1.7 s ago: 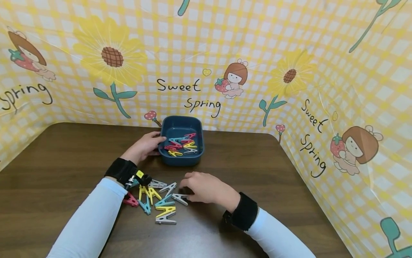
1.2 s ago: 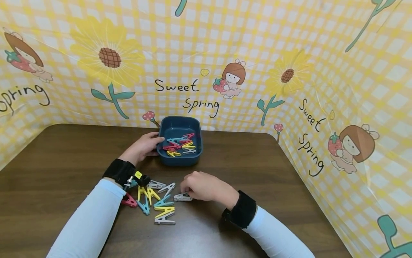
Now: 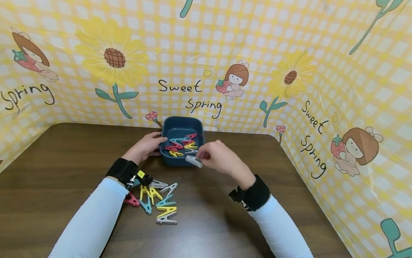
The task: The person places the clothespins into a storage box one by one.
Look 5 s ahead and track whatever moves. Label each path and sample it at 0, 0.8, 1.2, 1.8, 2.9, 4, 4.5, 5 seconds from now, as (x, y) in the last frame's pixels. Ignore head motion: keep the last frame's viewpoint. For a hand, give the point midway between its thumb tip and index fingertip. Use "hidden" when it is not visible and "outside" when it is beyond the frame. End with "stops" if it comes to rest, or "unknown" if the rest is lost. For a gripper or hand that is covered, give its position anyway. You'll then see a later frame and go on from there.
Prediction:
gray clothespin: (194, 161) (187, 134) (180, 133) stops
left hand: (159, 134) (159, 135) (159, 135) (160, 135) (156, 133) (124, 180) (127, 186) (128, 182)
right hand: (191, 160) (186, 127) (184, 127) (195, 139) stops

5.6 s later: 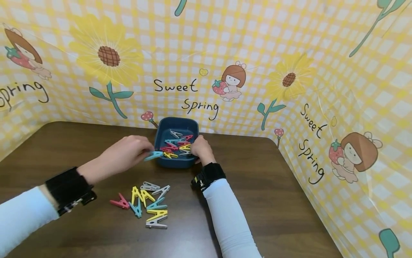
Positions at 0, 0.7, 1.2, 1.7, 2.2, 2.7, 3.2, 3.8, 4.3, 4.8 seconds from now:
teal clothespin: (154, 156) (169, 131) (168, 133) (170, 137) stops
gray clothespin: (150, 186) (150, 186) (150, 186) (150, 186) (150, 186) (150, 186) (150, 186) (153, 187) (157, 179) (164, 157)
left hand: (146, 154) (162, 128) (162, 128) (162, 130) (162, 127) (145, 148) (142, 172) (145, 190) (148, 179) (153, 158)

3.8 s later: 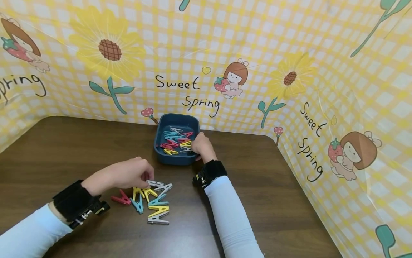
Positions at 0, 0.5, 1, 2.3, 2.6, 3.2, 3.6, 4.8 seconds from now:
gray clothespin: (154, 184) (158, 176) (165, 154) (178, 144) (178, 146) (177, 149) stops
left hand: (146, 187) (150, 176) (155, 155) (171, 143) (172, 145) (171, 141) (171, 138) (121, 177)

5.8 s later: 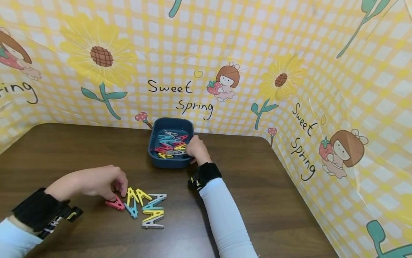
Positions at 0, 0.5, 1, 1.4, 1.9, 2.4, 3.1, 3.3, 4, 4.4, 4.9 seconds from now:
red clothespin: (116, 204) (117, 203) (115, 197) (118, 194) (156, 143) (159, 132) (161, 141) (162, 141) hidden hidden (160, 140)
left hand: (116, 198) (115, 198) (113, 193) (118, 190) (148, 141) (154, 129) (160, 133) (159, 133) (162, 134) (161, 131) (152, 164)

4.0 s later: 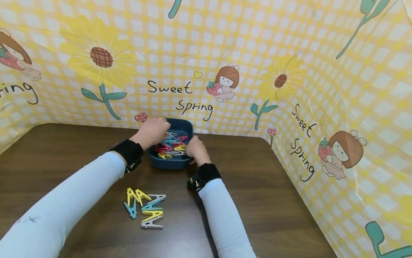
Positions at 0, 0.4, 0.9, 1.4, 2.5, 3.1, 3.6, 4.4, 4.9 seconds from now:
yellow clothespin: (142, 196) (142, 196) (142, 196) (142, 196) (146, 195) (150, 190) (158, 176) (163, 146) (165, 134)
left hand: (161, 134) (160, 131) (151, 164) (145, 193) (149, 195) (151, 190) (157, 175) (163, 127) (159, 126)

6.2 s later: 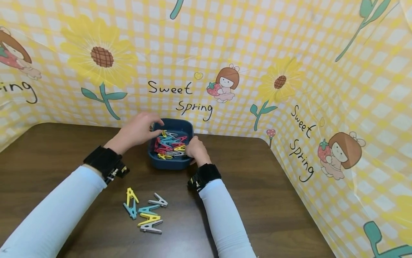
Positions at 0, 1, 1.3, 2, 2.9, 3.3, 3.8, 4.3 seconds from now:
gray clothespin: (159, 201) (159, 201) (159, 201) (159, 202) (159, 202) (163, 198) (170, 162) (168, 143)
left hand: (157, 129) (156, 189) (156, 198) (156, 199) (156, 200) (160, 195) (163, 159) (159, 140)

